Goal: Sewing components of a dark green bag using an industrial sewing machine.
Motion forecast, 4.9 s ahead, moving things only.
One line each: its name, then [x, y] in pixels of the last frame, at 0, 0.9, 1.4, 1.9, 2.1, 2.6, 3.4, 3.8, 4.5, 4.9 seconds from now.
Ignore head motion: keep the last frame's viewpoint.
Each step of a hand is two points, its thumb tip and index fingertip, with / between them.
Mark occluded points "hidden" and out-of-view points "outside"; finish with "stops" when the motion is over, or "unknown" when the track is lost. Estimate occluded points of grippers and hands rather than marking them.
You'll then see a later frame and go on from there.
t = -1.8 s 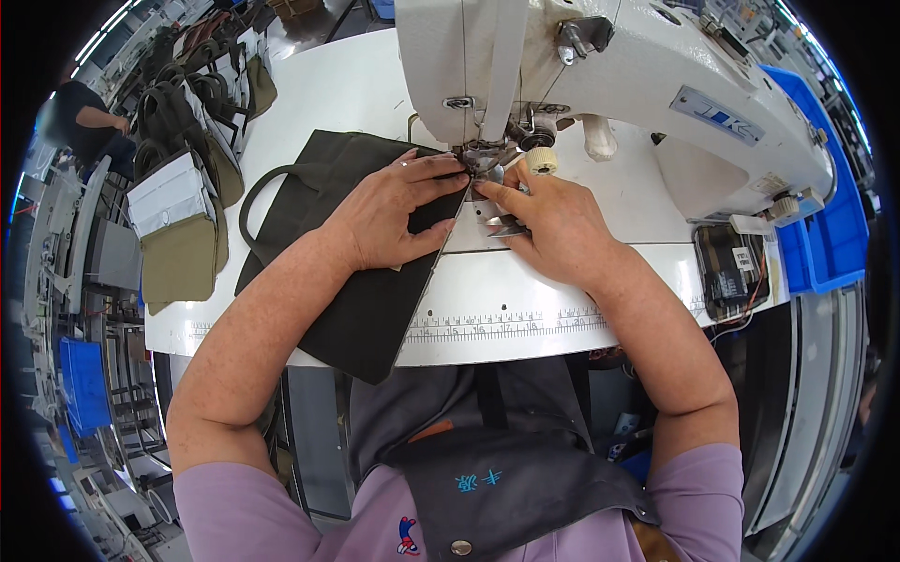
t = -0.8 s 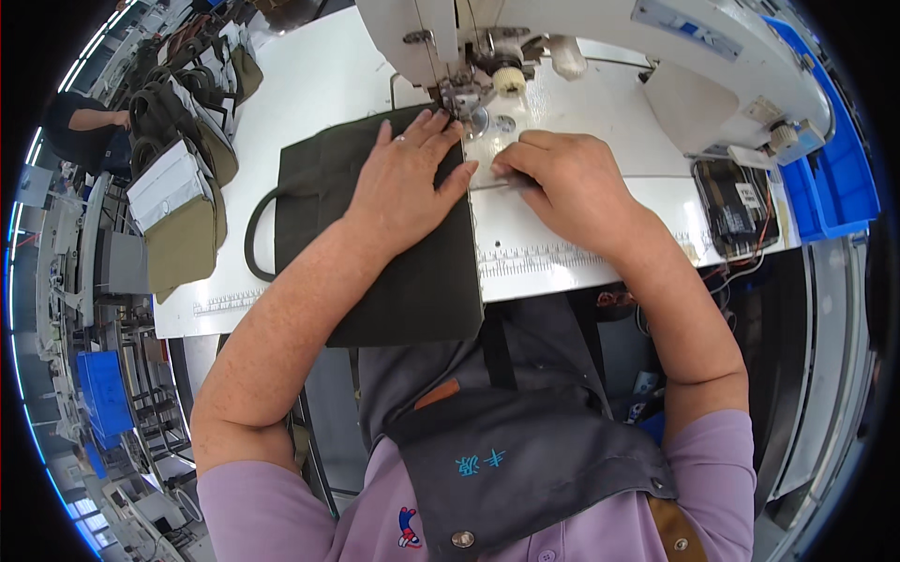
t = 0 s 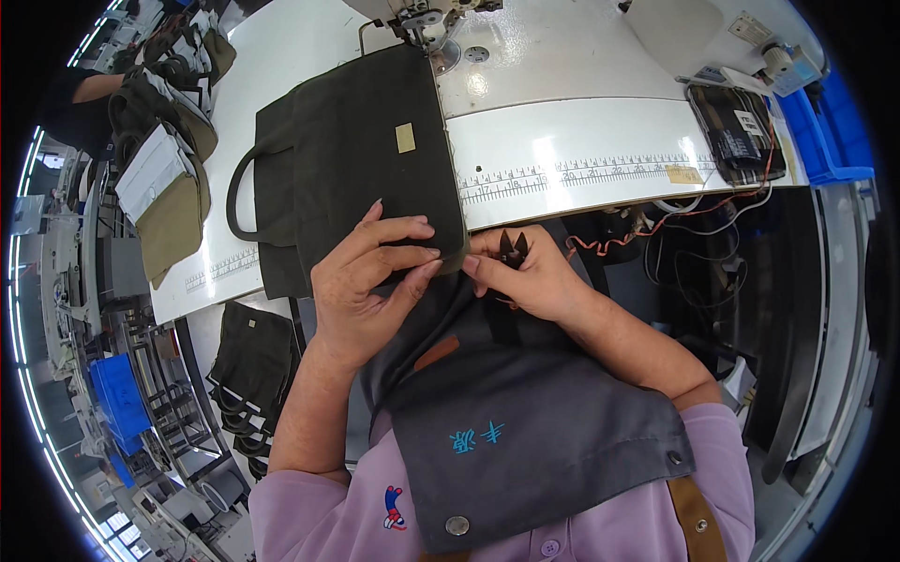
dark green bag panel with handle: [359, 176] [358, 170] [352, 166] [354, 160] [353, 161] [346, 140] [328, 74] [332, 69] [326, 59] [308, 83]
black thread snips: [513, 256] [494, 270] [494, 296] [492, 302] [495, 305] [489, 250] [469, 115] [485, 113] [481, 105] [482, 104]
left hand: [431, 265]/[429, 257] [443, 267]/[454, 232] [422, 254]/[434, 237] [345, 280]/[388, 227] [410, 256]/[429, 186] [438, 176]/[442, 126] [409, 69]/[405, 56] [419, 117]/[428, 101] [411, 82]/[422, 65] [410, 93]/[424, 72]
right hand: [461, 264]/[449, 267] [462, 281]/[458, 292] [480, 252]/[462, 239] [480, 258]/[473, 250] [483, 258]/[474, 249] [480, 219]/[480, 208] [460, 109]/[448, 99] [467, 108]/[458, 97] [478, 107]/[450, 73] [480, 108]/[449, 75]

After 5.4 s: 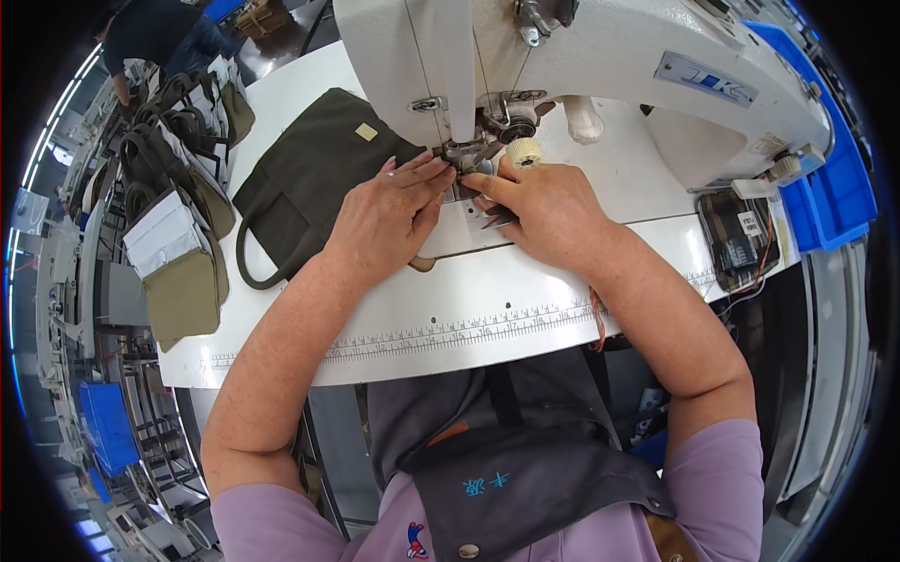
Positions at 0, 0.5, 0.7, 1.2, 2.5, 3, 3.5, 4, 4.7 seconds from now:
dark green bag panel with handle: [326, 185] [356, 275] [361, 283] [366, 280] [382, 270] [374, 278] [367, 244] [365, 220] [366, 218]
black thread snips: [501, 216] [501, 214] [499, 215] [514, 208] [494, 250] [516, 250] [502, 237] [512, 222] [500, 258]
left hand: [433, 197]/[449, 173] [443, 220]/[448, 184] [449, 231]/[454, 188] [459, 231]/[451, 182] [449, 308]/[452, 274] [462, 311]/[463, 250] [457, 263]/[459, 212] [448, 214]/[446, 175] [434, 233]/[451, 215]
right hand: [496, 219]/[474, 183] [498, 219]/[474, 183] [497, 219]/[472, 184] [506, 217]/[499, 184] [494, 252]/[491, 241] [510, 259]/[505, 239] [506, 245]/[486, 214] [514, 228]/[492, 195] [506, 260]/[482, 236]

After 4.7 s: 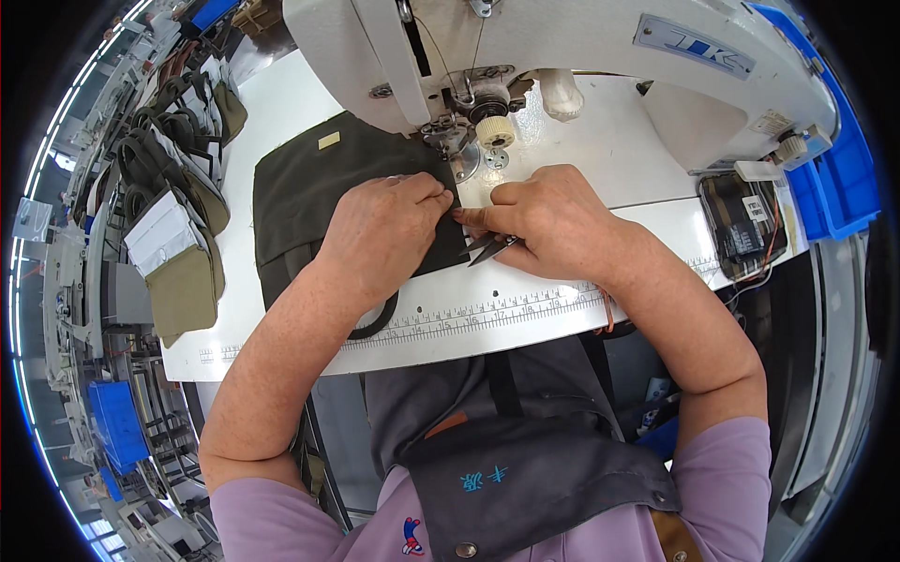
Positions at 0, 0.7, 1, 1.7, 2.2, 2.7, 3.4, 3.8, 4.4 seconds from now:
dark green bag panel with handle: [354, 208] [349, 209] [350, 206] [349, 206] [345, 187] [338, 170] [342, 305] [327, 320] [259, 424]
black thread snips: [492, 244] [491, 243] [490, 244] [491, 240] [488, 219] [503, 204] [523, 184] [544, 162] [556, 151]
left hand: [423, 220]/[441, 202] [440, 228]/[440, 198] [430, 214]/[442, 191] [437, 249]/[445, 198] [432, 209]/[437, 167] [424, 177]/[424, 146] [248, 402]/[236, 381] [272, 399]/[288, 392] [223, 447]/[236, 443]
right hand: [499, 247]/[474, 222] [496, 242]/[471, 202] [492, 246]/[473, 212] [493, 243]/[475, 206] [488, 226]/[470, 176] [503, 209]/[479, 168] [512, 196]/[490, 165] [529, 171]/[510, 149] [539, 154]/[520, 135]

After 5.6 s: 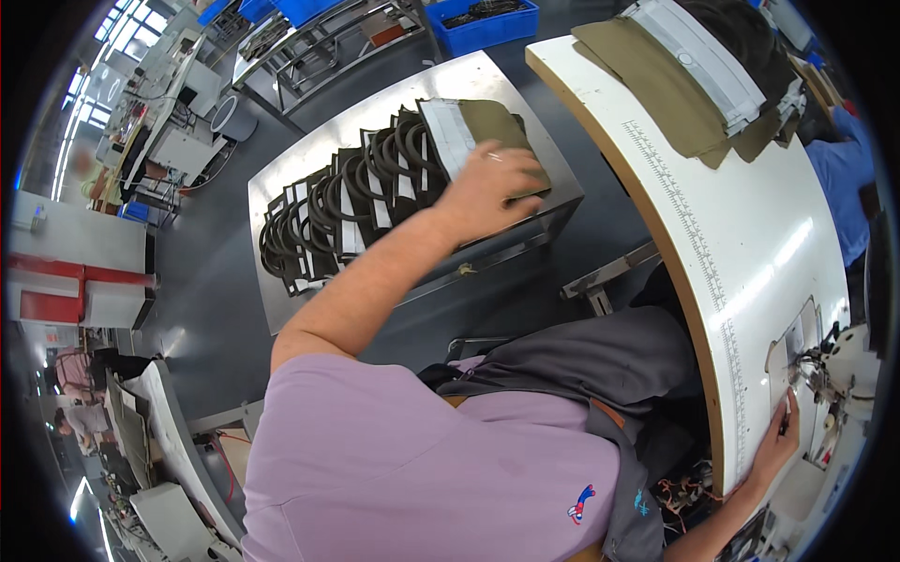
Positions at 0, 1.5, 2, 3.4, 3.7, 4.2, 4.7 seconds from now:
dark green bag panel with handle: [481, 148] [530, 185] stops
black thread snips: [785, 419] [775, 432] [792, 430] [793, 428] [793, 428] [790, 421] [788, 390]
dark green bag panel with handle: [668, 77] [632, 34] [641, 62] [676, 255] [677, 259] [693, 266] [731, 303]
left hand: [531, 207]/[533, 192] [683, 8]/[687, 8] [703, 47]/[708, 49] [735, 147]/[742, 153] [732, 175]/[725, 170] [738, 186]/[741, 160] [755, 363]/[772, 345]
right hand: [782, 407]/[788, 391] [763, 426]/[782, 405] [781, 427]/[797, 420] [726, 343]/[745, 307] [752, 430]/[768, 416] [779, 423]/[789, 416] [780, 392]/[784, 382]

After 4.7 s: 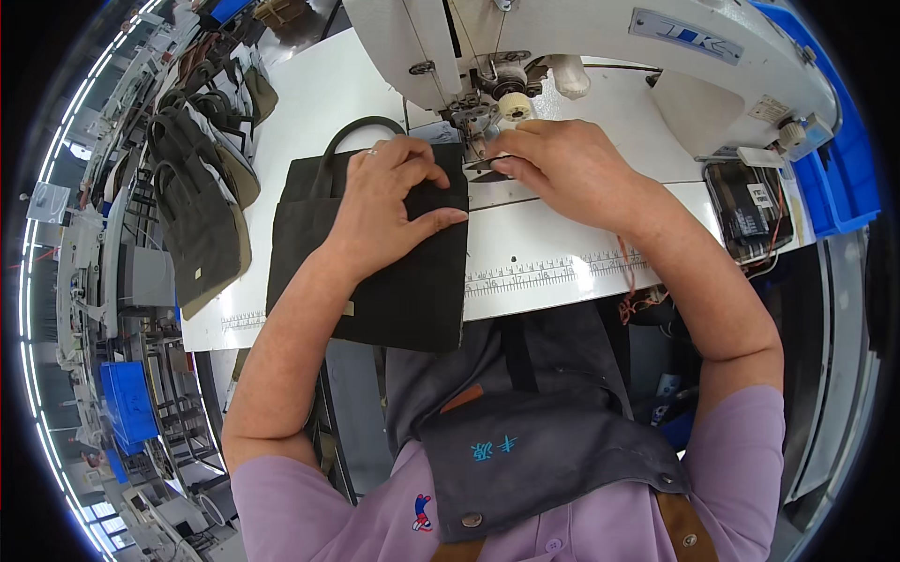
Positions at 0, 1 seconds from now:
black thread snips: [492, 166] [505, 181]
dark green bag panel with handle: [373, 250] [392, 258]
left hand: [453, 215]/[433, 188] [461, 211]/[455, 197]
right hand: [508, 167]/[502, 153] [510, 188]/[503, 172]

